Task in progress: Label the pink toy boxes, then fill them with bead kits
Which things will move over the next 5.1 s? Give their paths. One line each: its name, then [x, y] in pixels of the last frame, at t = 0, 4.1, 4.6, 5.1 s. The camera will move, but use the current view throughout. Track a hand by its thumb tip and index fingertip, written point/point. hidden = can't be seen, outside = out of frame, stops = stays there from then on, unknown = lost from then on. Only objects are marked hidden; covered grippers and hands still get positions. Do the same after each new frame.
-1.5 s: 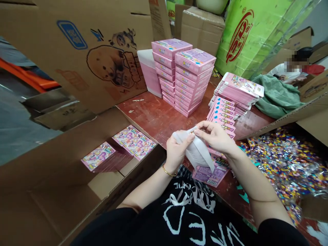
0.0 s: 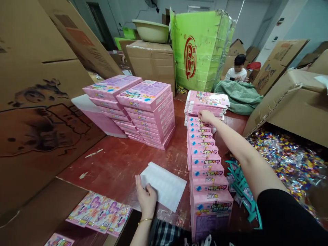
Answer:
batch of pink toy boxes: [207, 174] [213, 204] [211, 194] [215, 177]
right hand: [200, 117]/[199, 117] [198, 141]/[204, 144] outside/[243, 235] [237, 226]/[238, 211]

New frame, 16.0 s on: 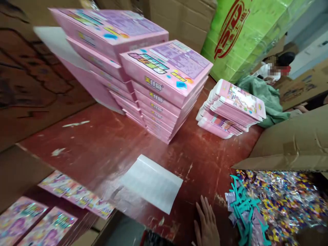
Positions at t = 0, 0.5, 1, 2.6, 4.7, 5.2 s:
batch of pink toy boxes: [167, 89] [167, 89] [167, 89] [181, 101] [196, 154] [197, 156]
right hand: [198, 220]/[197, 205] [198, 221]/[198, 204] [201, 223]/[200, 208] [214, 112]/[205, 94] [227, 175]/[239, 169] [228, 176]/[239, 169]

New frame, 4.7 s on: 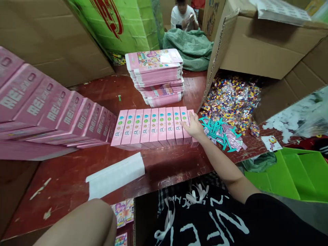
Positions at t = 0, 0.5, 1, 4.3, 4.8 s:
white sticker label sheet: [116, 176] [116, 176] [116, 176] [125, 170] [108, 161]
batch of pink toy boxes: [154, 127] [156, 128] [165, 130] [173, 141] [173, 141]

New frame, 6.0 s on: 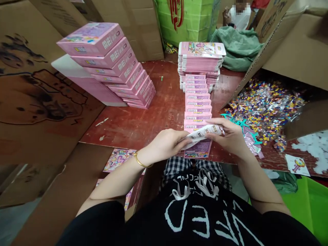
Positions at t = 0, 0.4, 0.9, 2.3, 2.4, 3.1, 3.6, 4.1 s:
white sticker label sheet: [202, 135] [200, 131] [170, 124] [163, 120] [166, 119] [160, 125] [169, 130] [172, 130]
left hand: [189, 140]/[190, 140] [181, 131]/[182, 130] unknown
right hand: [206, 134]/[206, 121] [211, 128]/[214, 126] [201, 130]/[203, 135] [201, 130]/[200, 129] [203, 129]/[202, 129] [201, 131]/[201, 117] [200, 127]/[201, 120] [199, 122]/[201, 112]

